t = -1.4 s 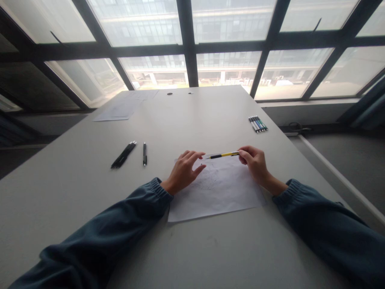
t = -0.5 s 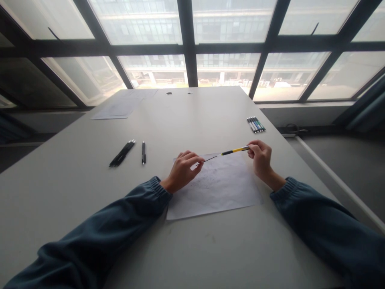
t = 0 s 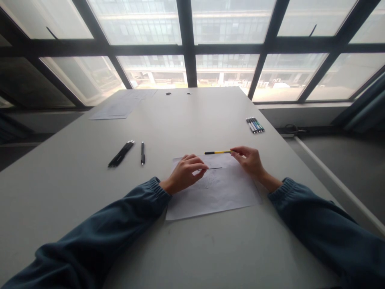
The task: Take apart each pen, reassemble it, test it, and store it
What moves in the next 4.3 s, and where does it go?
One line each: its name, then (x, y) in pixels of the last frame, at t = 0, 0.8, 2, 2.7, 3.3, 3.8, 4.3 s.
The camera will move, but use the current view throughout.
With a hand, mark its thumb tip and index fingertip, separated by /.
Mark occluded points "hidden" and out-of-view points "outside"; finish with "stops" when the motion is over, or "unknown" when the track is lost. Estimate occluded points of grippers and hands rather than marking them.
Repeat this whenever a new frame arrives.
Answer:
left hand: (205, 170)/(208, 171) (206, 172)/(208, 174) (205, 171)/(206, 169) (191, 158)/(195, 157) (191, 160)/(196, 160) (195, 157)/(197, 155) (205, 172)/(202, 172)
right hand: (232, 153)/(230, 150) (229, 158)/(226, 157) (229, 169)/(228, 171) (244, 153)/(239, 152) (243, 154)/(239, 154) (243, 152)/(239, 151) (231, 164)/(230, 167)

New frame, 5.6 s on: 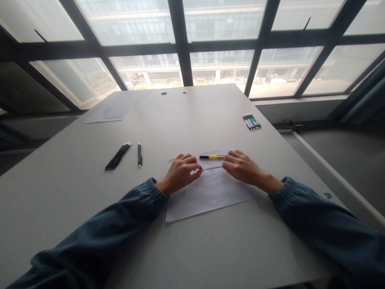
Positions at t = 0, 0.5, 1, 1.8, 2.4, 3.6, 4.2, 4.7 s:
thin ink refill: (215, 168) (215, 167) (211, 169) (213, 160) (212, 161) (211, 165) stops
left hand: (202, 169)/(201, 172) (202, 169)/(201, 172) (203, 169)/(201, 172) (199, 166)/(198, 163) (200, 163)/(201, 162) (203, 168)/(206, 166) (202, 167)/(202, 168) (202, 166)/(202, 167)
right hand: (225, 165)/(227, 170) (225, 165)/(227, 169) (219, 170)/(220, 172) (224, 160)/(224, 164) (222, 163)/(222, 166) (220, 166)/(219, 169) (221, 154)/(217, 153) (216, 155)/(216, 157)

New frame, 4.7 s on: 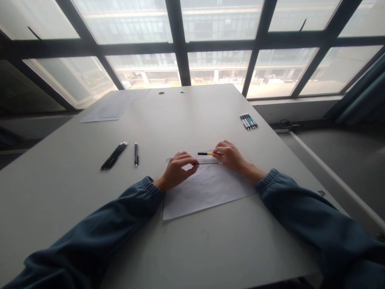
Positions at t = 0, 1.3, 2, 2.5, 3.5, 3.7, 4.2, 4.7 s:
yellow and black pen barrel: (211, 153) (221, 156) (214, 158) stops
thin ink refill: (208, 164) (202, 159) hidden hidden hidden hidden hidden hidden
left hand: (199, 164)/(199, 166) (196, 160)/(196, 161) (198, 161)/(199, 159) (199, 163)/(198, 159) (198, 161)/(199, 158) (198, 162)/(200, 159) (194, 156)/(193, 155) (195, 158)/(193, 167)
right hand: (213, 154)/(213, 156) (225, 157)/(223, 157) (217, 158)/(216, 159) stops

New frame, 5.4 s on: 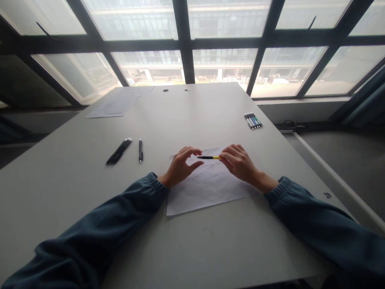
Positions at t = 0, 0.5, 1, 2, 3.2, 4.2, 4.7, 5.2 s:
yellow and black pen barrel: (217, 157) (216, 158) (216, 158) (216, 159) (218, 159) (241, 152) (242, 156) (238, 149)
left hand: (204, 162)/(202, 154) (196, 154)/(195, 165) (201, 158)/(198, 164) (200, 157)/(197, 165) (203, 162)/(202, 160) (200, 160)/(203, 160) (201, 164)/(204, 163) (205, 172)/(210, 162)
right hand: (220, 160)/(220, 160) (220, 160)/(220, 160) (220, 160)/(220, 161) (220, 160)/(219, 161) (222, 159)/(222, 162) (248, 134)/(250, 145) (241, 136)/(237, 143) (229, 144)/(231, 149)

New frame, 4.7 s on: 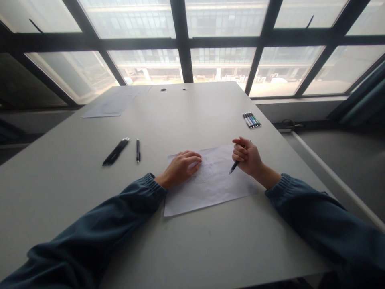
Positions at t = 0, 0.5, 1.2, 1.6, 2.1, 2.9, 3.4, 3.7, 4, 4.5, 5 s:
yellow and black pen barrel: (240, 156) (236, 149) (228, 158) (228, 157) (227, 157) (222, 158) (215, 150) (213, 151) (211, 148) (205, 150) (213, 139)
left hand: (199, 164)/(203, 163) (203, 172)/(208, 162) stops
right hand: (239, 136)/(235, 142) (227, 144)/(229, 149) (212, 162)/(219, 164) (214, 161)/(220, 163) (213, 162)/(219, 164) (215, 160)/(214, 160) (233, 141)/(224, 146) (230, 144)/(223, 147) (231, 143)/(228, 145) (222, 153)/(219, 154) (230, 145)/(228, 149)

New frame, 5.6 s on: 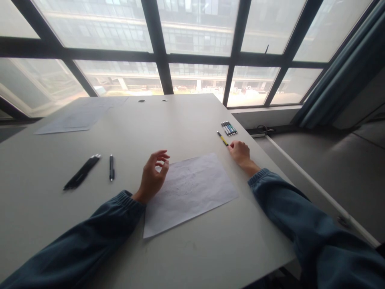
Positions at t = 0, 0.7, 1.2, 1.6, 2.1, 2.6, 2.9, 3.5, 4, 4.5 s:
yellow and black pen barrel: (223, 139) (223, 134) (224, 130) stops
left hand: (168, 161)/(167, 151) (168, 162)/(169, 154) (168, 164)/(170, 156) (168, 164)/(171, 157) (169, 164)/(171, 158) (169, 164)/(171, 158) (170, 164)/(172, 158) (170, 165)/(172, 159) (172, 165)/(174, 161) (178, 174)/(182, 174)
right hand: (229, 146)/(230, 148) (228, 142)/(228, 144) (228, 137)/(229, 139) (231, 139)/(233, 140) (231, 136)/(233, 137) (228, 137)/(231, 138) (227, 137)/(231, 139) (234, 137)/(233, 140) (224, 146)/(222, 148) (222, 148)/(220, 149)

